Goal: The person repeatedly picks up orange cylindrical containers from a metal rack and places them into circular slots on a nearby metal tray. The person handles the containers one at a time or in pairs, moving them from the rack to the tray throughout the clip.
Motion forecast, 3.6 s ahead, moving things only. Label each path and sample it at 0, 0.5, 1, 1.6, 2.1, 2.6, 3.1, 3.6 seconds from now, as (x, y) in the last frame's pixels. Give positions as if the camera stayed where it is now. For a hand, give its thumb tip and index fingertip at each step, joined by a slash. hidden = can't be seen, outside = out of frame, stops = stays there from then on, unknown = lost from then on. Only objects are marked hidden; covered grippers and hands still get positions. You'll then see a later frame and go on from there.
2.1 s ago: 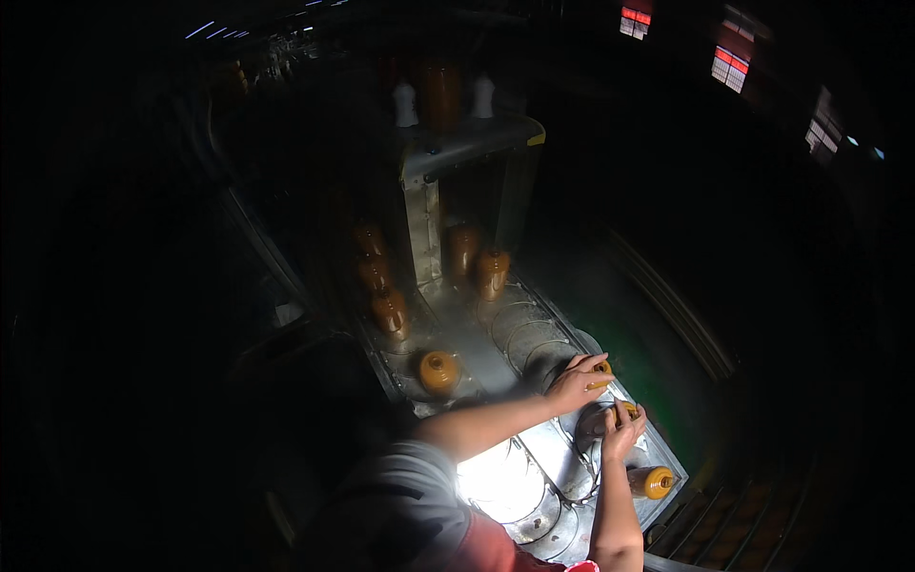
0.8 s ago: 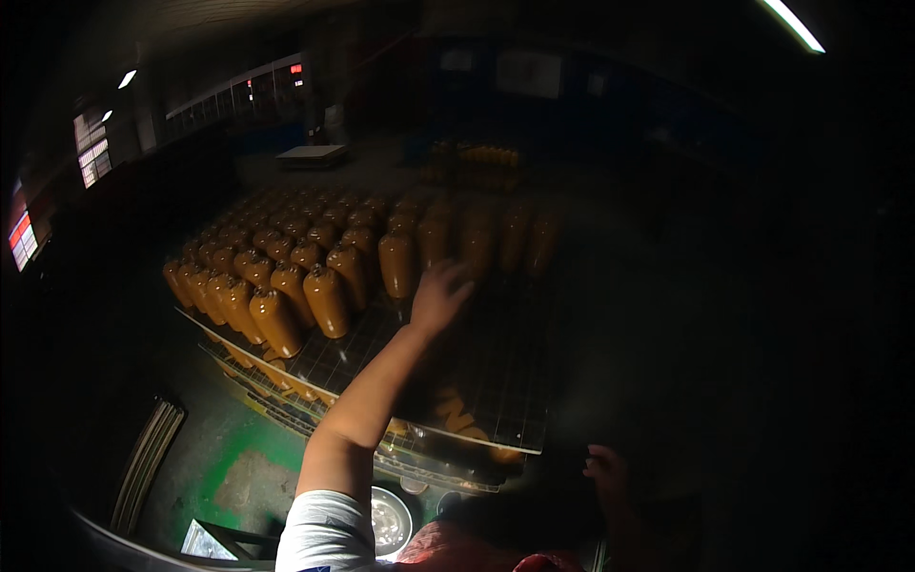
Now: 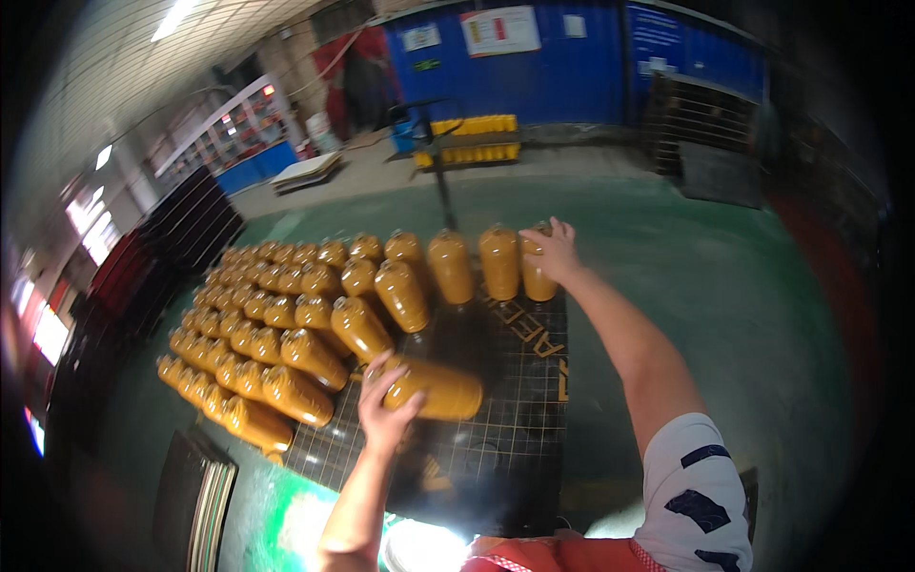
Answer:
orange bottle: (430, 389) outside outside outside outside outside hidden hidden
orange bottle: (539, 265) (589, 390) outside outside outside outside hidden hidden
left hand: (418, 399)/(402, 373) outside outside/(328, 571) outside outside outside unknown
right hand: (526, 261)/(523, 235) (613, 324)/(614, 295) (382, 562)/(358, 567) outside outside outside unknown

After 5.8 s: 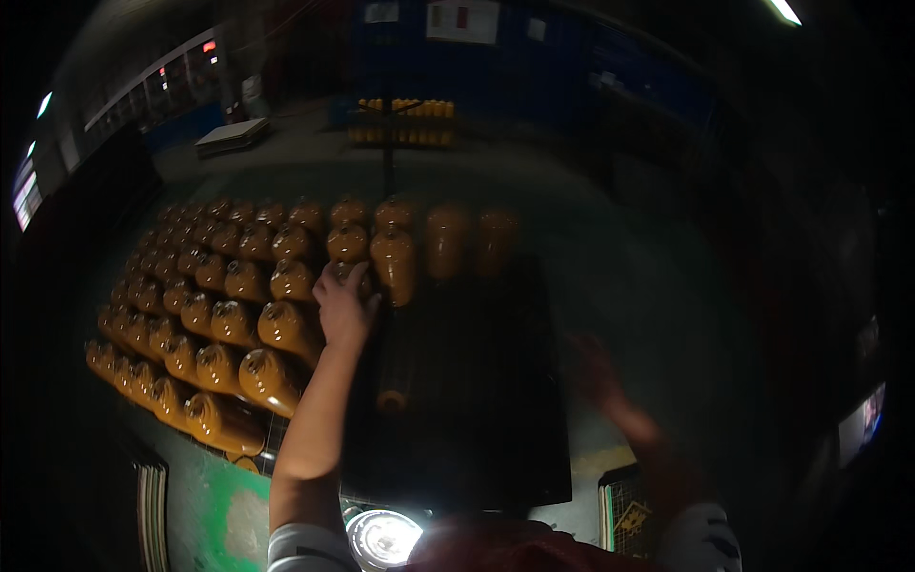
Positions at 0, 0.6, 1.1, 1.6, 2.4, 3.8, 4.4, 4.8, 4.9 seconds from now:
orange bottle: (347, 290) (376, 302) (364, 553) outside outside hidden hidden hidden hidden
orange bottle: (496, 240) (502, 248) (477, 465) outside outside hidden hidden hidden hidden
left hand: (377, 299)/(365, 264) (384, 311)/(375, 282) outside/(317, 554) outside outside unknown
right hand: (563, 373)/(566, 341) (492, 240)/(493, 220) (513, 401)/(476, 397) (375, 548)/outside (356, 569)/outside unknown

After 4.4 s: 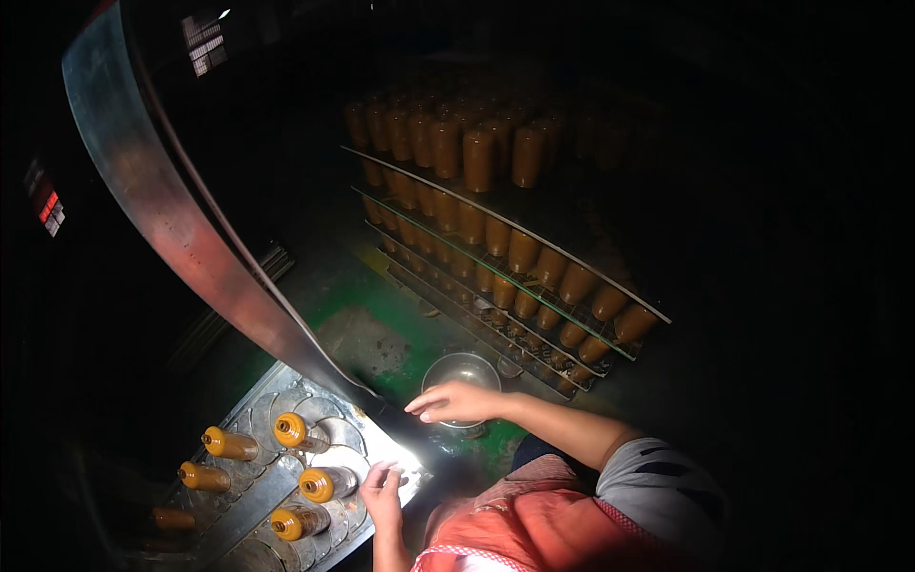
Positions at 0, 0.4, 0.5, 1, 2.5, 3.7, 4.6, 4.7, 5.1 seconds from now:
orange bottle: (528, 156) (528, 156) (528, 156) (528, 147) (417, 325) (381, 531) (292, 494) hidden hidden
orange bottle: (619, 135) (619, 135) (619, 135) (621, 138) (493, 278) (451, 425) (320, 455) (320, 455) hidden
left hand: (395, 468)/(396, 458) (527, 275)/(521, 262) (547, 198)/(539, 181) (558, 137)/(553, 117) (417, 328)/(441, 318) (339, 519)/(347, 507) (414, 422)/(416, 412) (456, 349)/(458, 335) (568, 124)/(565, 105)
right hand: (423, 415)/(405, 406) (626, 212)/(619, 198) (640, 167)/(639, 148) (615, 128)/(616, 115) (504, 278)/(473, 287) (443, 395)/(421, 402) (482, 299)/(472, 288) (560, 215)/(556, 199) (638, 127)/(644, 116)

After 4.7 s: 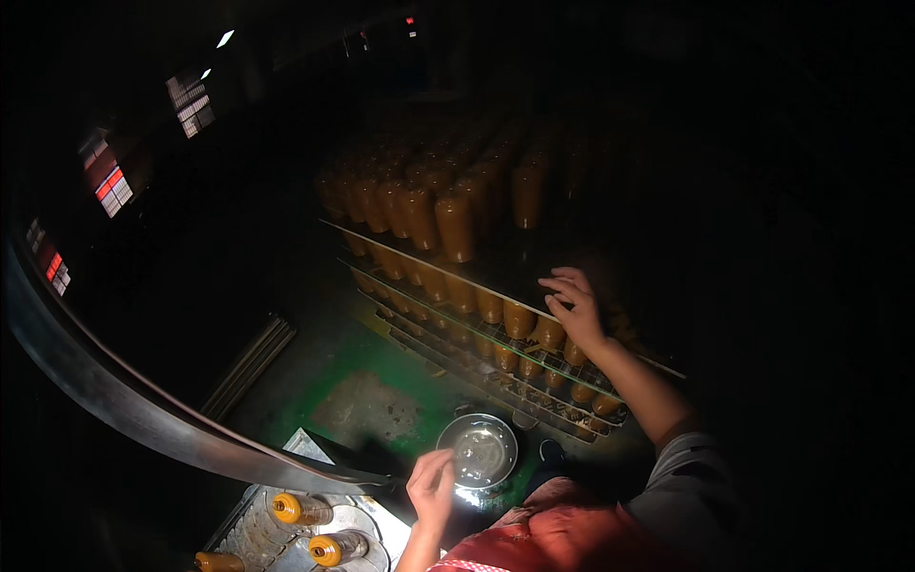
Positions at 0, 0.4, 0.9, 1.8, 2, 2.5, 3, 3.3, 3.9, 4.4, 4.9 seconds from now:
orange bottle: hidden (541, 170) (551, 176) (422, 419) (423, 423) (420, 450) (464, 469) (430, 539) (250, 531) (237, 551) hidden
orange bottle: hidden (639, 162) (652, 164) (490, 381) (491, 384) (517, 418) (558, 412) (559, 471) (314, 561) (257, 526) (255, 535)
left hand: (449, 463)/(449, 451) (548, 178)/(542, 155) (556, 178)/(549, 160) (419, 423)/(444, 414) (418, 427)/(442, 416) (414, 436)/(428, 426) (439, 469)/(461, 457) (387, 540)/(406, 528) (269, 529)/(252, 519) outside/(258, 570) (419, 511)/(420, 504)
right hand: (548, 301)/(541, 285) (627, 156)/(631, 141) (651, 164)/(654, 150) (504, 369)/(480, 380) (505, 374)/(476, 388) (520, 388)/(499, 396) (559, 392)/(533, 392) (543, 448)/(523, 466) (313, 529)/(307, 513) (270, 529)/(257, 519) (444, 443)/(429, 438)

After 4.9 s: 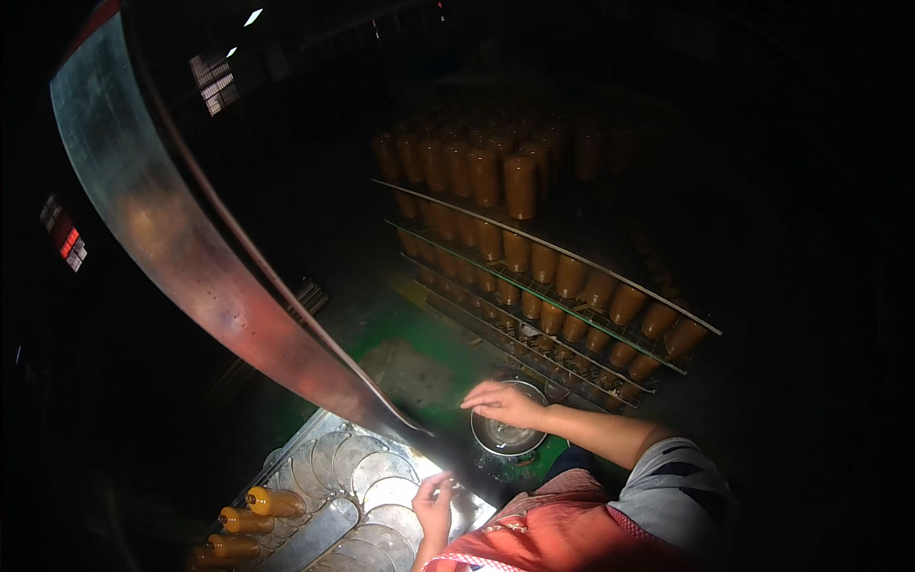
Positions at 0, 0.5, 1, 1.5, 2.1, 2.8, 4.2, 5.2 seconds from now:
orange bottle: (520, 184) (508, 181) (517, 194) (474, 351) (438, 383) (441, 396) (280, 533) (216, 532)
orange bottle: (588, 152) (605, 136) (602, 144) (571, 248) (508, 333) (548, 361) (515, 527) (236, 520)
left hand: (447, 481)/(448, 474) (525, 176)/(515, 154) (530, 184)/(519, 167) (459, 335)/(472, 333) (442, 379)/(466, 375) (441, 378)/(456, 375) (254, 522)/(254, 512) (349, 554)/(348, 547)
right hand: (480, 411)/(466, 406) (581, 144)/(579, 124) (583, 151)/(582, 135) (581, 234)/(557, 239) (513, 323)/(486, 336) (535, 343)/(524, 345) (526, 480)/(501, 487) (354, 544)/(344, 540)

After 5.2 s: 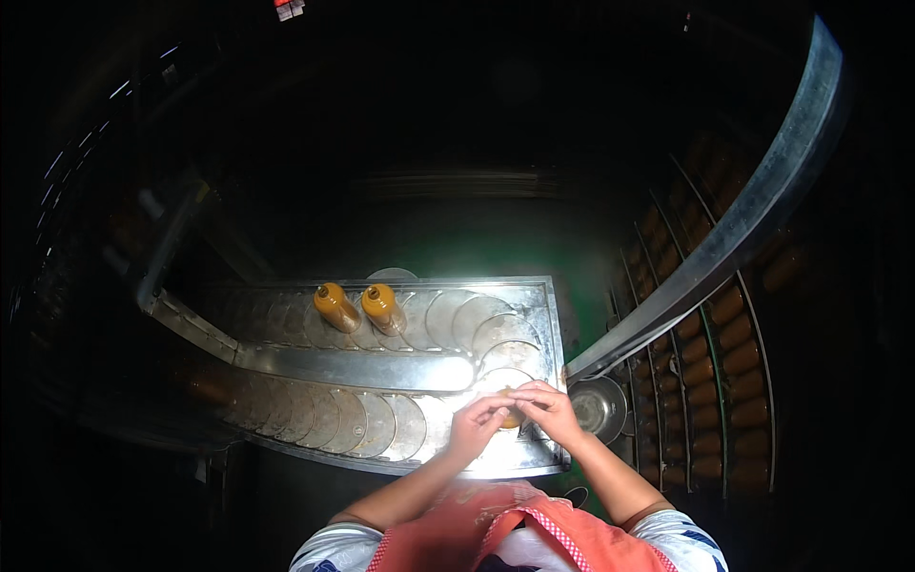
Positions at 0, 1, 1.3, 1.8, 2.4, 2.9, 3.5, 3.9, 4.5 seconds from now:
orange bottle: hidden (826, 270) (825, 248) (821, 249) (765, 297) (691, 313) (681, 302) (668, 305) (653, 340)
orange bottle: (809, 286) (809, 286) (809, 286) (810, 283) (780, 298) (723, 292) (711, 293) (709, 314) (701, 358)
left hand: (502, 413)/(509, 405) (809, 277)/(811, 265) (817, 260)/(819, 254) (807, 268)/(812, 257) (749, 285)/(748, 285) (673, 316)/(685, 315) (662, 303)/(680, 305) (648, 301)/(662, 305) (639, 321)/(653, 328)
right hand: (518, 405)/(511, 396) (780, 444)/(780, 441) (815, 336)/(821, 327) (814, 275)/(820, 268) (806, 311)/(796, 302) (737, 308)/(730, 299) (724, 310)/(716, 296) (729, 324)/(714, 313) (722, 345)/(707, 334)

